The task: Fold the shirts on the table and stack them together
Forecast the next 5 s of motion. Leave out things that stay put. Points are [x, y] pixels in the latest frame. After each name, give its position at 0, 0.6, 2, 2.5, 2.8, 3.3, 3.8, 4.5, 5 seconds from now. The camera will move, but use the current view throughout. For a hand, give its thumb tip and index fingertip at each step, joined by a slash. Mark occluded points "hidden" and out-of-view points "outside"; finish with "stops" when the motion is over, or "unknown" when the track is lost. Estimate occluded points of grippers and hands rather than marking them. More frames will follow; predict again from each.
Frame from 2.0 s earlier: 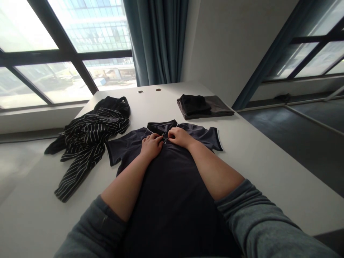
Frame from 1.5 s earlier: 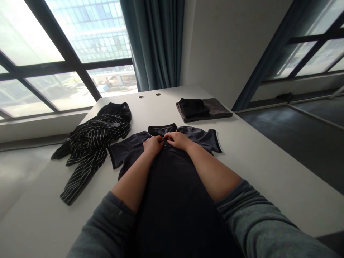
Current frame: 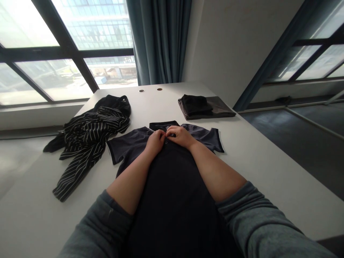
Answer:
right hand: [168, 137]/[166, 139] [169, 135]/[167, 135] stops

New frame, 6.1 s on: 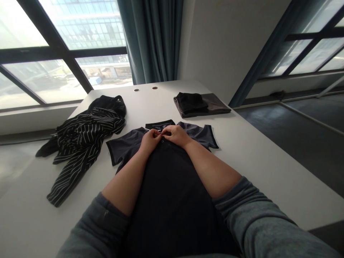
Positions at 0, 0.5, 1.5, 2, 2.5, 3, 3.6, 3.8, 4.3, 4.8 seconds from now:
left hand: [161, 136]/[159, 136] [161, 137]/[161, 127] [159, 130]/[159, 128] [158, 125]/[158, 122] [161, 128]/[158, 128] [160, 131]/[161, 128] [163, 133]/[165, 130] [163, 136]/[165, 130] [163, 133]/[164, 131] [163, 133]/[164, 132]
right hand: [164, 135]/[161, 135] [167, 134]/[162, 132] [169, 131]/[166, 129] [167, 131]/[165, 130] stops

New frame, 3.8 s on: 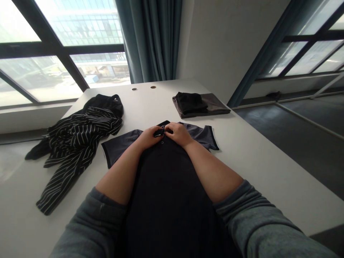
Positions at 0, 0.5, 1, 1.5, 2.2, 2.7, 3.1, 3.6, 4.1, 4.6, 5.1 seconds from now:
left hand: [162, 137]/[164, 131] [162, 134]/[163, 131] [162, 134]/[163, 133] [161, 134]/[163, 133] [161, 137]/[164, 135] [161, 133]/[162, 131] stops

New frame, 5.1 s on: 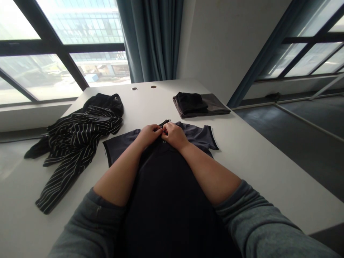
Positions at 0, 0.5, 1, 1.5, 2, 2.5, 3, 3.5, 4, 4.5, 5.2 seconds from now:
left hand: [162, 130]/[161, 134] [161, 129]/[161, 131] [160, 128]/[158, 128] [159, 129]/[162, 126] [160, 131]/[163, 128] [160, 129]/[160, 127] [160, 131]/[162, 128] [161, 130]/[161, 129] [162, 131]/[162, 129] [163, 128]/[160, 126] [162, 126]/[158, 125]

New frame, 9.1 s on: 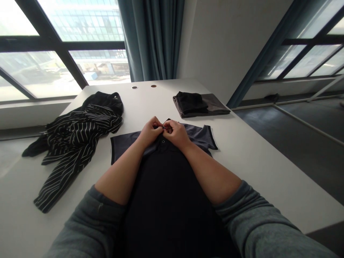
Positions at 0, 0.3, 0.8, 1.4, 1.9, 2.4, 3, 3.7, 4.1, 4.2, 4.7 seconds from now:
left hand: [163, 129]/[160, 126] [163, 126]/[160, 125] [162, 130]/[161, 125] [161, 126]/[161, 125] [162, 124]/[160, 123] [161, 126]/[159, 124] [162, 126]/[159, 124] [161, 125]/[159, 124] [162, 129]/[162, 119] [161, 130]/[161, 118] [141, 128]/[141, 120]
right hand: [165, 131]/[163, 127] [165, 127]/[160, 125] [165, 126]/[164, 128] [164, 126]/[164, 126] [166, 127]/[161, 127] [164, 126]/[161, 125] [164, 125]/[164, 124] [166, 126]/[163, 125] [167, 128]/[162, 121] [167, 130]/[164, 127] [174, 130]/[171, 122]

